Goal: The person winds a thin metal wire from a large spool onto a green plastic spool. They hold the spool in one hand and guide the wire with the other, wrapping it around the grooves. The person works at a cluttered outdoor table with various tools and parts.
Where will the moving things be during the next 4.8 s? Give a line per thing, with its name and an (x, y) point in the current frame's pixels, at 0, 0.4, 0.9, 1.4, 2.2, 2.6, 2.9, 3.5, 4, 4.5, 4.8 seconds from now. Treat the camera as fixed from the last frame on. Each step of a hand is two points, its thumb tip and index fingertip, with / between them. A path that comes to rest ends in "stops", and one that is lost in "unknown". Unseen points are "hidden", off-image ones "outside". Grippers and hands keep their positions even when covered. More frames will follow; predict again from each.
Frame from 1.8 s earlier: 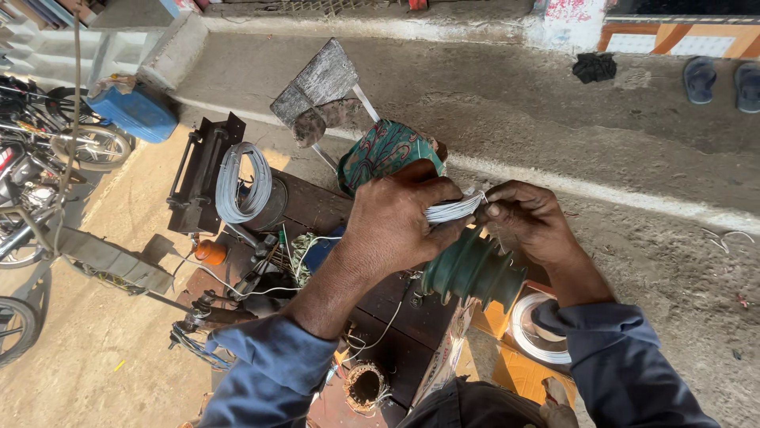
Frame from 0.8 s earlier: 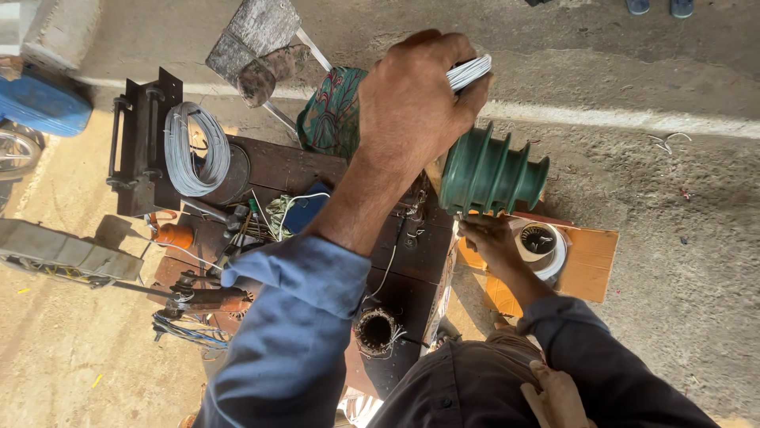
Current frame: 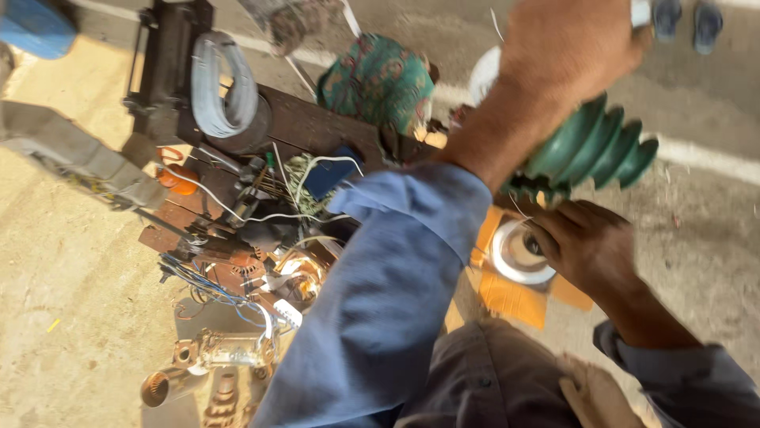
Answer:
thin white wire strand: (520, 212) (660, 47) (513, 192) (604, 70) (582, 103) (513, 220) (648, 55) (558, 153) (514, 204) (576, 112) (506, 216)
right hand: (531, 224)/(536, 211) (632, 49)/(639, 53) (493, 221)/(499, 221) (593, 63)/(599, 74) (580, 87)/(583, 103) (503, 241)/(513, 241) (614, 57)/(630, 67) (570, 161)/(589, 163) (494, 223)/(505, 232) (567, 102)/(575, 111) (495, 233)/(503, 238)

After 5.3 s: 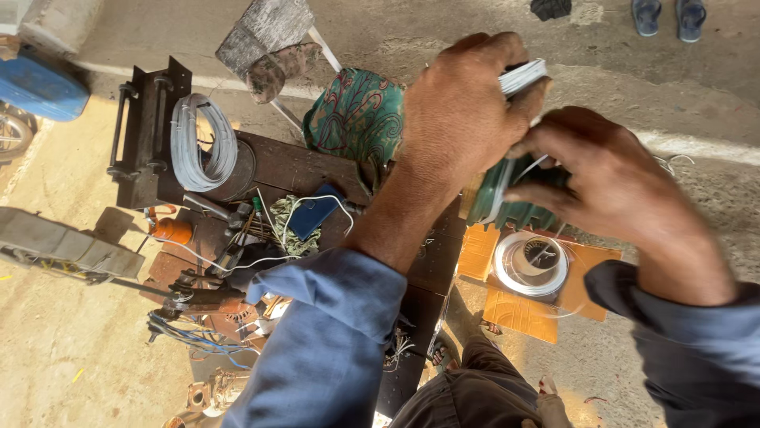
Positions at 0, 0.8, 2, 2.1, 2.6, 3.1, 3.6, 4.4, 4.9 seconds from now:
thin white wire strand: (531, 166) (557, 140) (498, 225) (488, 237) (564, 98) (485, 239) (568, 113) (505, 196) (491, 224)
right hand: (508, 199)/(525, 171) (552, 147)/(605, 150) (487, 220)/(491, 220) (476, 247)/(479, 249) (570, 108)/(583, 108) (477, 255)/(481, 255) (565, 125)/(608, 126) (495, 176)/(503, 181) (497, 241)/(515, 236)

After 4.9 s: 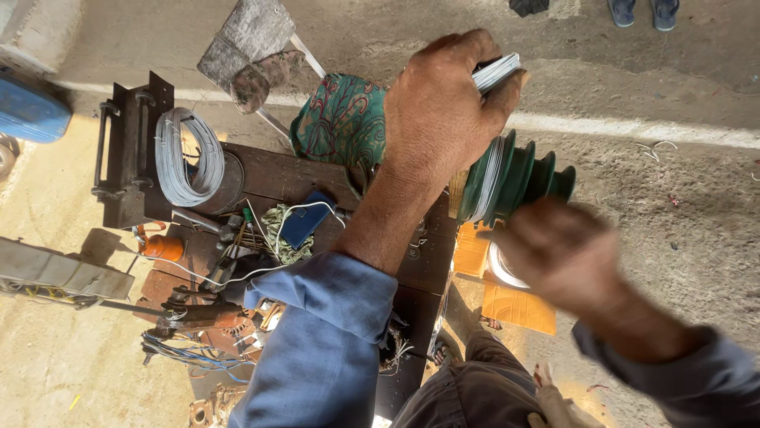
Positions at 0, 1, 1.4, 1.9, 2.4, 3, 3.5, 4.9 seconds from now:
thin white wire strand: (482, 222) (545, 98) (473, 230) (523, 111) (486, 224) (467, 244) (497, 172) (572, 71)
right hand: (490, 239)/(507, 233) (539, 107)/(560, 112) (464, 243)/(477, 248) (526, 94)/(537, 105) (492, 247)/(511, 242) (461, 261)/(466, 262) (494, 149)/(504, 153) (533, 96)/(555, 101)

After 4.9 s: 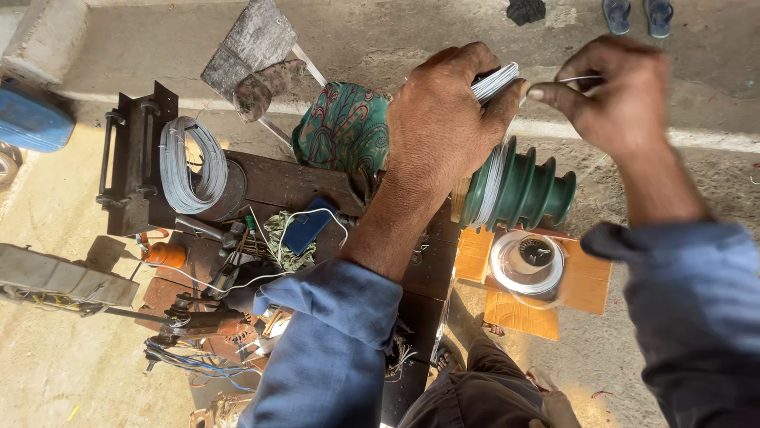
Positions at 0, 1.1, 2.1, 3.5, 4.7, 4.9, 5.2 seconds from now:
thin white wire strand: (570, 80) (488, 226) (468, 260) (491, 219) (470, 255) (514, 159) (536, 243)
right hand: (532, 104)/(555, 109) (475, 224)/(482, 230) (475, 285)/(483, 280) (484, 186)/(489, 190) (468, 274)/(473, 272) (521, 155)/(542, 153) (491, 166)/(500, 172)

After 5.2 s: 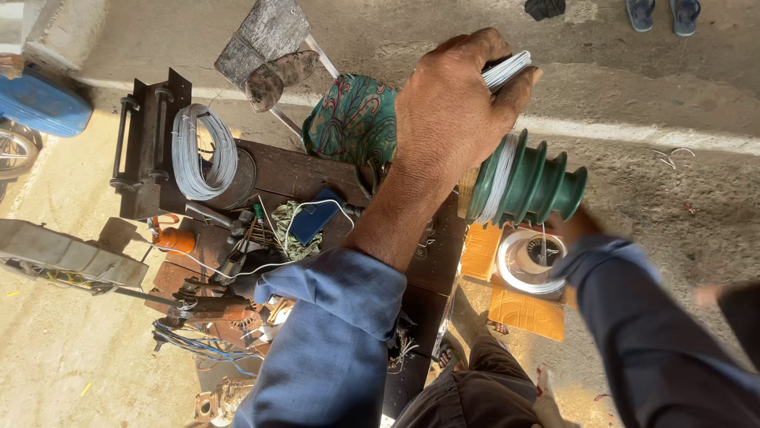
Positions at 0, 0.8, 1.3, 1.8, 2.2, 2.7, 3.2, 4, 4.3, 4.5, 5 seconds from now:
thin white wire strand: (543, 241) (557, 239) (498, 214) (492, 228) (521, 166) (476, 245) (531, 117) (534, 116) (477, 246) (492, 240) (496, 224)
right hand: (500, 162)/(509, 169) (508, 141)/(515, 146) (509, 219)/(519, 214) (488, 232)/(496, 235) (534, 164)/(550, 158) (469, 244)/(477, 251) (527, 100)/(543, 111) (533, 103)/(542, 115) (465, 253)/(470, 262) (505, 244)/(516, 247) (484, 209)/(496, 222)

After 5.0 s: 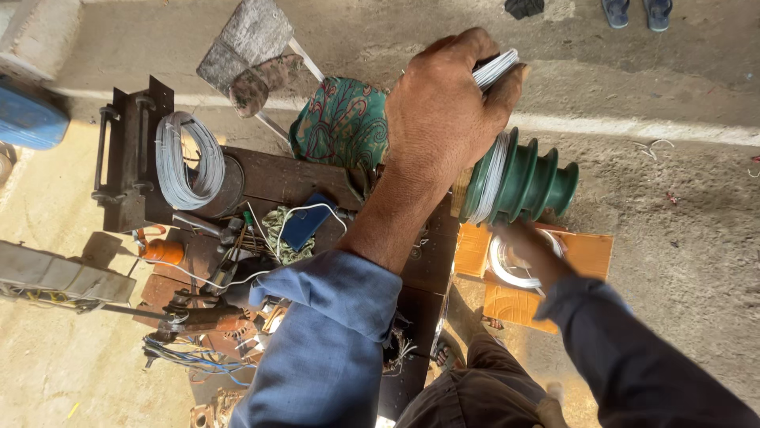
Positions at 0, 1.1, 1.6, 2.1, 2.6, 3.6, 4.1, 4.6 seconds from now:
thin white wire strand: (487, 222) (469, 255) (538, 231) (549, 234) (465, 237) (463, 252) (537, 218) (491, 210)
right hand: (475, 207)/(487, 220) (473, 276)/(485, 274) (509, 135)/(520, 142) (523, 148)/(531, 160) (456, 247)/(466, 258) (461, 267)/(471, 269) (488, 143)/(499, 149) (504, 207)/(520, 204)

